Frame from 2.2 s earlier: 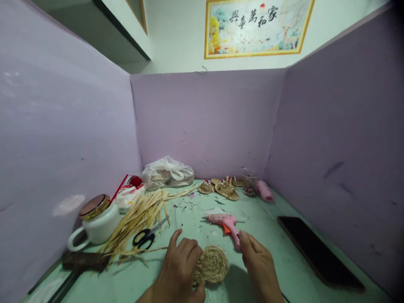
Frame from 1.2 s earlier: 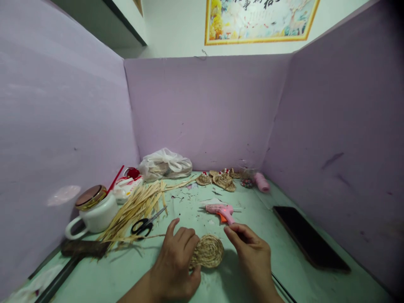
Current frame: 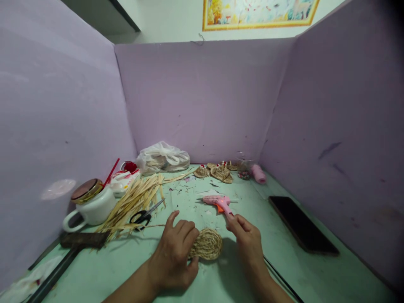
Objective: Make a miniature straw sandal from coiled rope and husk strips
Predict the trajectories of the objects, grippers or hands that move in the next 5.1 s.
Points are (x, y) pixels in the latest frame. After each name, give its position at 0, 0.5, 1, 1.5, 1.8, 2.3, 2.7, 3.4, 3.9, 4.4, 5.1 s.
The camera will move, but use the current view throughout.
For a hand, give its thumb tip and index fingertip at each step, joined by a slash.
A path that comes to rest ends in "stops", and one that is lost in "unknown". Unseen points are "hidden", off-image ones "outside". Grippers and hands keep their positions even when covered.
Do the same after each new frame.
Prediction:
left hand: (196, 256)/(203, 238) (197, 257)/(203, 239) (199, 263)/(204, 247) (198, 263)/(204, 251) (198, 264)/(204, 250) (202, 256)/(206, 243) (202, 256)/(206, 244) (200, 257)/(206, 245) (201, 257)/(206, 244) (201, 256)/(207, 243) (202, 255)/(206, 240)
right hand: (227, 215)/(229, 231) (204, 237)/(204, 225) (203, 245)/(203, 242) (201, 248)/(203, 245) (201, 246)/(202, 244) (204, 240)/(207, 237) stops

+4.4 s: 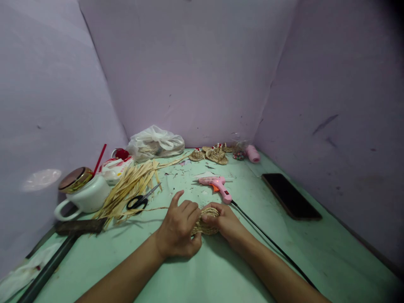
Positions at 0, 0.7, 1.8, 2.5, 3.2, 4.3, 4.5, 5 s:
coiled straw rope sandal sole: (202, 222) (203, 222) (202, 222) (204, 218) (198, 207) (189, 222) (189, 224) (189, 225)
left hand: (198, 231)/(203, 219) (199, 230)/(202, 217) (197, 230)/(202, 219) (199, 226)/(205, 207) (195, 206)/(191, 215) (197, 215)/(200, 211) (196, 217)/(200, 213) (196, 220)/(201, 215)
right hand: (202, 218)/(204, 214) (202, 218)/(204, 213) (202, 218)/(205, 215) (204, 210)/(205, 209) (206, 203)/(202, 206) (203, 206)/(207, 206) (204, 209)/(210, 208) (203, 210)/(208, 211)

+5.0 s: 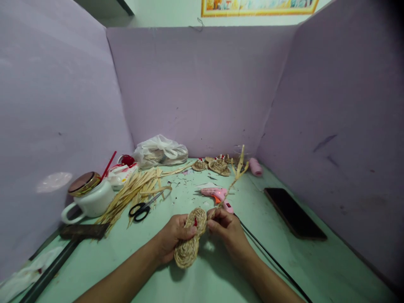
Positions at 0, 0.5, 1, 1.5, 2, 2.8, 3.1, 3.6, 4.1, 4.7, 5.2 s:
coiled straw rope sandal sole: (191, 237) (192, 236) (192, 234) (195, 236) (198, 237) (199, 238) (199, 239) (202, 241) (199, 226) (201, 227) (201, 229)
left hand: (199, 232)/(203, 227) (201, 233)/(205, 226) (203, 231)/(203, 223) (204, 233)/(203, 229) (205, 236)/(201, 235) (193, 224)/(197, 230) (194, 226)/(192, 240) (199, 230)/(189, 242) (198, 216)/(197, 228) (200, 219)/(199, 230) (200, 219)/(197, 232)
right hand: (206, 221)/(210, 223) (207, 222)/(207, 215) (206, 216)/(206, 211) (211, 216)/(205, 210) (208, 220)/(200, 212) (209, 217)/(202, 213) (209, 217)/(202, 214) (208, 213)/(205, 210) (203, 220)/(205, 226) (203, 222)/(207, 226) (205, 223)/(205, 219)

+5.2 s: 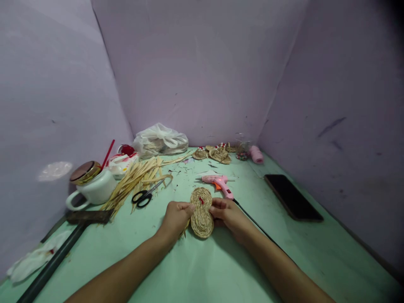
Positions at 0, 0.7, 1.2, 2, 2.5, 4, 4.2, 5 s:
coiled straw rope sandal sole: (202, 213) (209, 221) (211, 223) (206, 227) (205, 220) hidden (172, 184) (182, 192)
pink hot glue gun: (220, 182) (220, 182) (220, 182) (220, 182) (220, 182) (220, 182) (220, 182) (228, 183)
left hand: (201, 204)/(198, 216) (206, 216)/(202, 228) (203, 221)/(199, 232) (199, 222)/(193, 231) (201, 215)/(196, 227) unknown
right hand: (206, 208)/(206, 204) (208, 202)/(209, 196) (207, 203)/(208, 197) (206, 202)/(207, 208) (209, 199)/(208, 203) (222, 199)/(220, 197) (226, 190)/(229, 193) (233, 194)/(229, 197)

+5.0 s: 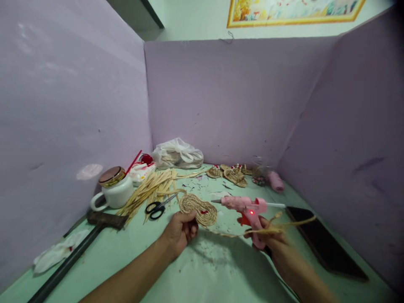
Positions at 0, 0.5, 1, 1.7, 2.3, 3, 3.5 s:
pink hot glue gun: (247, 210) (251, 225) (245, 228) (249, 224) (253, 220) (256, 218) (257, 218)
right hand: (253, 223)/(248, 225) (257, 240)/(256, 239) (250, 244)/(257, 257) (256, 240)/(255, 239) (260, 235)/(261, 238) (262, 232)/(252, 221) (261, 233)/(252, 225)

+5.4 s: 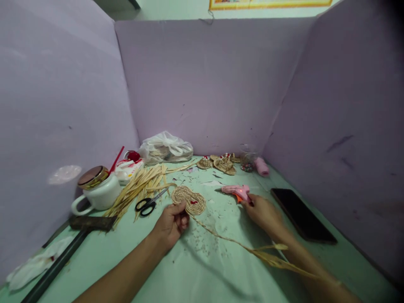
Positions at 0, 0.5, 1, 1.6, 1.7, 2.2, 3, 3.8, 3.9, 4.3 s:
coiled straw rope sandal sole: (189, 200) (186, 200) (191, 203) (195, 208) (196, 208) (200, 213) (205, 222) (204, 221) stops
left hand: (187, 202)/(186, 206) (188, 200)/(185, 207) (192, 205)/(189, 211) (196, 208)/(192, 215) (196, 209)/(192, 216) (199, 214)/(198, 221) (204, 221)/(206, 228) (204, 219)/(203, 230) (204, 218)/(201, 229) (203, 219)/(199, 230)
right hand: (243, 201)/(241, 200) (209, 231)/(211, 222) (219, 219)/(219, 217) (222, 215)/(222, 212) (222, 215)/(222, 212) (226, 212)/(224, 214) (220, 220)/(222, 218) (220, 220)/(214, 219) stops

